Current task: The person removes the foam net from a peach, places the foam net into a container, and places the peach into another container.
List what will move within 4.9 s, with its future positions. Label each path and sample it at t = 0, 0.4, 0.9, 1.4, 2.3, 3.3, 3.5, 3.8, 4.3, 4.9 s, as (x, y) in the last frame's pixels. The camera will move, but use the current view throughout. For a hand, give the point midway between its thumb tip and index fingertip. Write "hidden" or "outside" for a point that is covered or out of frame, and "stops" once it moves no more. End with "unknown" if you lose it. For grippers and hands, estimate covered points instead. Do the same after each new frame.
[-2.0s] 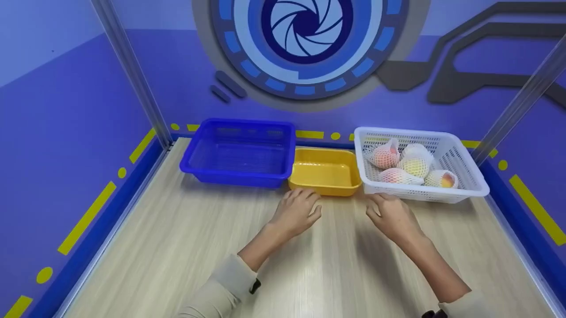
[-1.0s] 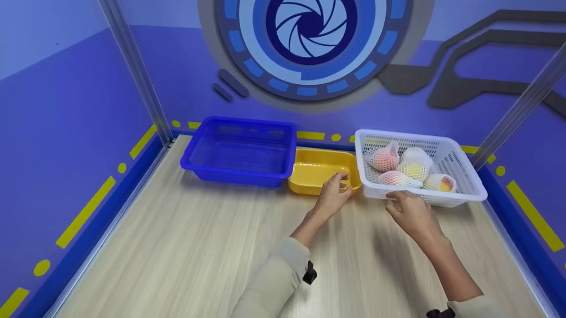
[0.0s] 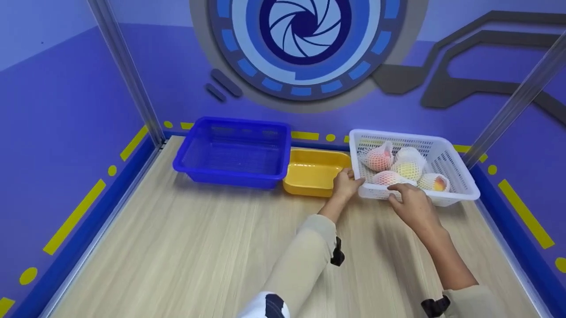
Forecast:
pale yellow peach: (386, 179) (386, 179) (386, 179) (386, 179) (381, 175) (378, 177) (377, 176) (377, 177) (376, 176) (378, 171)
white foam net: (390, 178) (390, 178) (390, 178) (390, 178) (379, 174) (377, 174) (378, 174) (377, 174) (377, 174) (379, 169)
left hand: (362, 177) (362, 179) (362, 179) (362, 181) (362, 180) (362, 182) (364, 185) (366, 187) stops
right hand: (393, 195) (394, 184) (397, 175) (390, 178) (376, 179) (371, 180) (371, 179) (371, 179) (370, 179) (376, 173)

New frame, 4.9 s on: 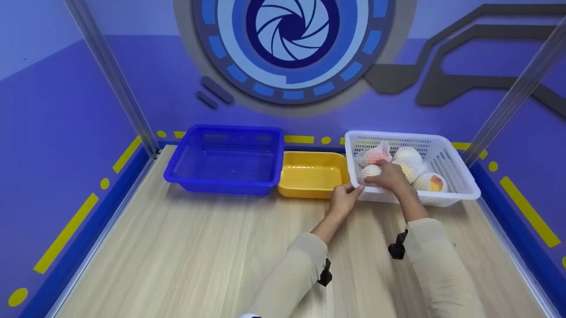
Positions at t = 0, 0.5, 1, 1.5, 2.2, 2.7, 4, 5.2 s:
pale yellow peach: (373, 174) (386, 165) (393, 167) (392, 178) (371, 202) (347, 217) (311, 229) (306, 240)
white foam net: (371, 174) (383, 168) (391, 171) (390, 181) (368, 205) (345, 220) (309, 232) (307, 237)
left hand: (365, 191) (364, 187) (364, 190) (363, 188) (343, 198) (317, 215) (293, 217) (284, 217)
right hand: (373, 175) (385, 165) (393, 168) (391, 180) (370, 203) (347, 218) (310, 228) (318, 224)

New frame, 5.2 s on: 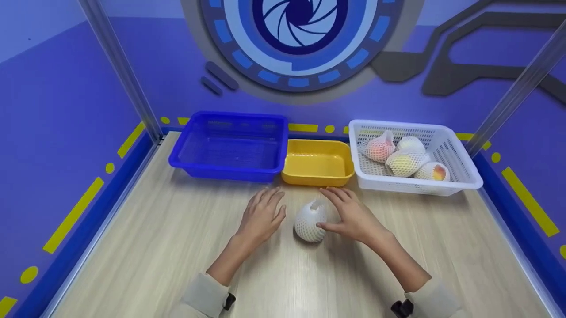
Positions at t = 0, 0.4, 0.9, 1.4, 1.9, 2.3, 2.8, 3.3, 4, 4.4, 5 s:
pale yellow peach: (310, 225) (310, 225) (304, 226) (301, 229) (306, 226) (314, 202) (315, 192) (313, 198) (312, 200) (309, 203) (301, 203)
white foam net: (310, 222) (310, 222) (303, 225) (300, 229) (305, 226) (310, 202) (313, 191) (314, 195) stops
left hand: (287, 203) (286, 204) (277, 204) (277, 205) (278, 206) (288, 210) (304, 204) (314, 213) (313, 211) (312, 212) (305, 208)
right hand: (322, 210) (310, 220) (299, 227) (300, 236) (303, 228) (311, 197) (318, 186) (320, 187) (321, 188) (323, 190) (326, 197)

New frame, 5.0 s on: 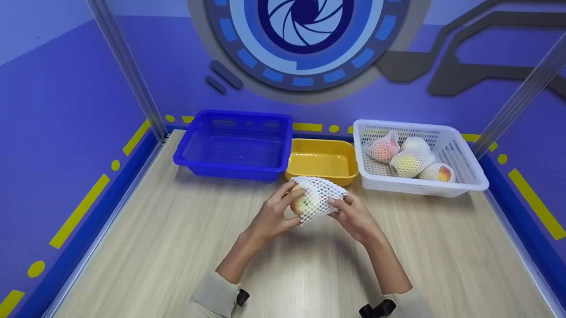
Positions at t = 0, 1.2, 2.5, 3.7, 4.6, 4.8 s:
pale yellow peach: (304, 202) (269, 179) (260, 149) (263, 161) (259, 162) (258, 162)
white foam net: (319, 197) (331, 193) (319, 155) (311, 165) (320, 163) (320, 163)
left hand: (308, 208) (277, 183) (265, 149) (267, 166) (283, 165) (288, 173)
right hand: (330, 196) (344, 192) (337, 158) (328, 154) (354, 173) (362, 185)

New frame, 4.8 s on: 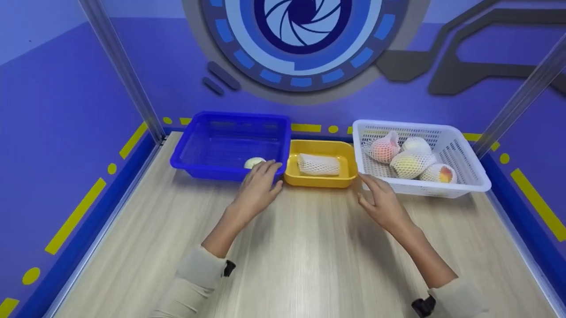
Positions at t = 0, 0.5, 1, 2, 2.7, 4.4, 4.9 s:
red-yellow peach in foam net: (439, 174) (439, 174) (439, 174) (439, 174) (439, 174) hidden (440, 162)
left hand: (286, 176) (304, 195) (327, 206) (355, 180) (365, 171) stops
right hand: (362, 187) (371, 201) (398, 200) (440, 181) (450, 173) unknown

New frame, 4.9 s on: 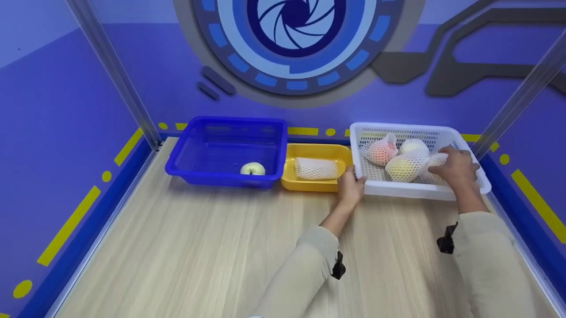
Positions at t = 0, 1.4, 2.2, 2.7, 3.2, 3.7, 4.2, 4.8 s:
red-yellow peach in foam net: (439, 165) (415, 173) (384, 197) (359, 208) (333, 216) (311, 219) stops
left hand: (362, 173) (362, 174) (341, 185) (317, 192) (292, 205) (287, 209) (289, 212) (286, 214)
right hand: (437, 164) (414, 174) (383, 199) (357, 210) (330, 216) (309, 219) (306, 215) (313, 222)

